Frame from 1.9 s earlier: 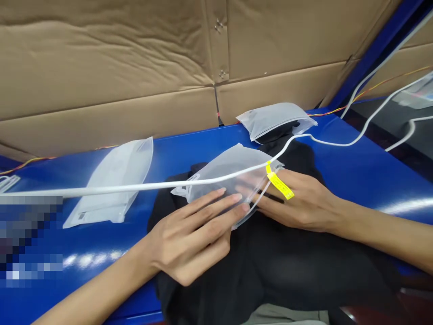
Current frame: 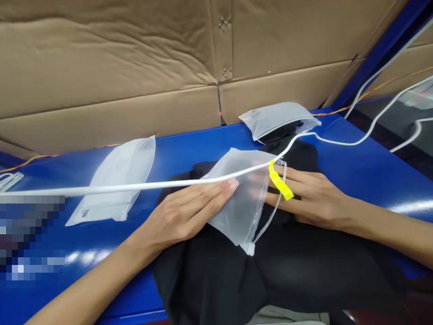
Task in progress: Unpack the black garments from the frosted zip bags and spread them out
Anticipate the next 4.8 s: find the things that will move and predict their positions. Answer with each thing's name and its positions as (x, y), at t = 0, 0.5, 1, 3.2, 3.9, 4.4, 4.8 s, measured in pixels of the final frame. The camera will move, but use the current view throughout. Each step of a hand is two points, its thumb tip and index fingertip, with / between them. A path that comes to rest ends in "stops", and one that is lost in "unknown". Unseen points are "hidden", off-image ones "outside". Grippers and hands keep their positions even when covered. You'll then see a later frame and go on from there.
frosted zip bag: (238, 194) (223, 185) (214, 186) (134, 162) (139, 166) (115, 149) (127, 167)
black garment with orange logo: (244, 197) (254, 201) (257, 204) (263, 208) (262, 196) (262, 197) (256, 196)
left hand: (213, 205)/(247, 189) (191, 192)/(222, 182) (187, 192)/(204, 174) (119, 158)/(105, 152) (164, 171)/(148, 145) (127, 157)/(104, 142) (150, 156)/(124, 135)
right hand: (284, 194)/(252, 197) (312, 227)/(266, 210) (292, 213)/(263, 232) (297, 217)/(258, 220) (283, 189)/(256, 187) (287, 188)/(258, 185) (282, 201)/(265, 190)

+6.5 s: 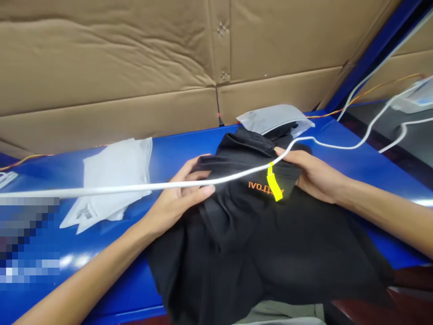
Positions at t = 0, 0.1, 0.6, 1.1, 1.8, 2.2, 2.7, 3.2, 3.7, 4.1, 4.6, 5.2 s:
black garment with orange logo: (245, 185) (245, 184) (242, 186) (239, 187) (244, 184) (240, 174) (239, 173) (237, 171) (240, 226) (240, 217) (239, 217) (235, 219)
left hand: (213, 186)/(208, 157) (214, 186)/(205, 157) (218, 204)/(211, 155) (219, 203)/(225, 171) (177, 192)/(195, 177) (173, 176)/(186, 160) (176, 160)/(178, 158) (180, 169)/(175, 161) (144, 321)/(173, 303) (185, 168)/(184, 167) (169, 168)/(170, 168) (179, 178)/(179, 170)
right hand: (271, 154)/(266, 167) (271, 164)/(268, 161) (285, 158)/(270, 151) (271, 184)/(278, 178) (281, 162)/(280, 140) (286, 148)/(290, 133) (293, 136)/(292, 132) (305, 142)/(308, 141) (403, 269)/(356, 271) (276, 165)/(269, 157) (284, 155)/(280, 152) (270, 181)/(257, 154)

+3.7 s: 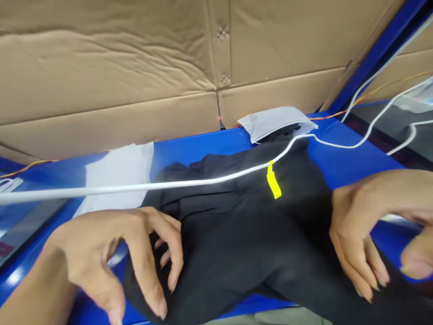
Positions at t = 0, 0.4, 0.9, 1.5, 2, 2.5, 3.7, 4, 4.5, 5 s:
black garment with orange logo: (244, 239) (243, 226) (242, 225) (238, 227) (239, 226) (245, 230) stops
frosted zip bag: (277, 123) (277, 123) (277, 123) (277, 123) (277, 123) (277, 123) (273, 124) (275, 122) (268, 119) (254, 118)
black garment with white logo: (277, 131) (277, 131) (277, 131) (277, 131) (277, 131) (277, 131) (273, 130) (275, 129) (269, 127) (258, 125)
left hand: outside/(173, 323) (187, 174)/(185, 173) (171, 175)/(172, 174) (181, 184)/(181, 175) (180, 181)/(184, 160) (211, 271)/(231, 200) (220, 280)/(246, 219) (221, 273)/(247, 217) (218, 276)/(248, 226) (218, 281)/(248, 225)
right hand: (427, 296)/(371, 291) (280, 170)/(272, 162) (288, 159)/(284, 156) (274, 187)/(260, 158) (286, 226)/(258, 192) (274, 220)/(248, 186) (267, 163)/(256, 143) (268, 146)/(265, 121) (279, 135)/(278, 102) (276, 141)/(263, 107)

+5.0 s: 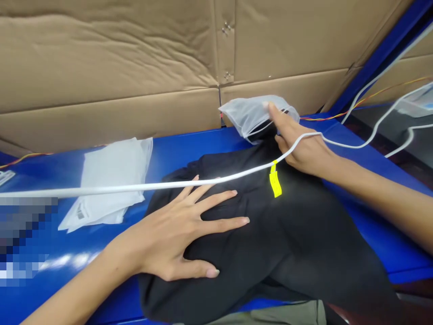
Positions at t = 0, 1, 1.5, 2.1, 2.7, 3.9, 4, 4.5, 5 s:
frosted zip bag: (258, 116) (241, 147) (240, 147) (239, 148) (242, 150) (241, 167) (242, 168) (231, 165) (226, 171)
black garment with white logo: (261, 123) (243, 151) (245, 151) (242, 152) (242, 153) (248, 185) (250, 190) (265, 201) (261, 207)
left hand: (218, 279)/(248, 224) (217, 205)/(218, 179) (216, 208)/(232, 175) (213, 204)/(214, 174) (207, 195)/(219, 175) (210, 197)/(230, 181) (206, 197)/(230, 185) (198, 190)/(216, 186) (193, 187)/(213, 189)
right hand: (278, 140)/(267, 104) (262, 196)/(229, 201) (258, 195)/(229, 191) (252, 192)/(241, 175) (255, 191)/(243, 185) (267, 191)/(258, 199) (267, 194)/(255, 203) (295, 231)/(271, 225) (281, 214)/(250, 204)

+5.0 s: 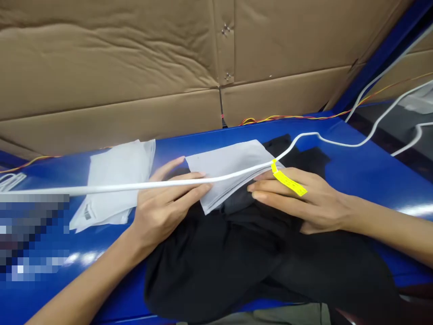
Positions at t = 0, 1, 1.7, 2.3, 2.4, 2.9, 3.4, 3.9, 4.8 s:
frosted zip bag: (227, 172) (201, 157) (179, 151) (173, 158) (171, 159) (114, 160) (114, 180) (113, 185) (113, 185)
black garment with white logo: (260, 208) (269, 214) (263, 202) (261, 200) (260, 200) (258, 201) (259, 203) (253, 190) (250, 185)
left hand: (195, 187)/(214, 190) (170, 168)/(184, 162) (145, 158)/(161, 149) unknown
right hand: (282, 214)/(250, 204) (289, 229)/(292, 257) (265, 210)/(262, 217) (264, 207)/(257, 217) (265, 209)/(258, 219) (281, 202)/(252, 203) (275, 209)/(246, 179) (265, 199)/(259, 174) (279, 156)/(279, 164)

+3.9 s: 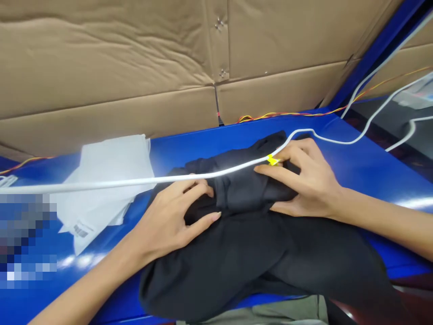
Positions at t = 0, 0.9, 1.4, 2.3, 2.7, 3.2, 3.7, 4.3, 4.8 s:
black garment with white logo: (249, 188) (246, 183) (243, 179) (238, 184) (237, 178) (244, 174) (239, 179) stops
left hand: (218, 211)/(212, 200) (205, 183)/(204, 159) (196, 180)/(190, 141) (207, 196)/(220, 179) (205, 194)/(222, 180) (208, 189)/(204, 189) (180, 171)/(174, 149) (175, 172)/(172, 166) (179, 168)/(169, 178)
right hand: (261, 196)/(254, 171) (275, 153)/(275, 161) (269, 174)/(261, 162) (257, 218)/(244, 176) (256, 196)/(240, 187) (272, 165)/(274, 146) (277, 141)/(282, 150) (290, 156)/(281, 143) (280, 149)/(289, 132)

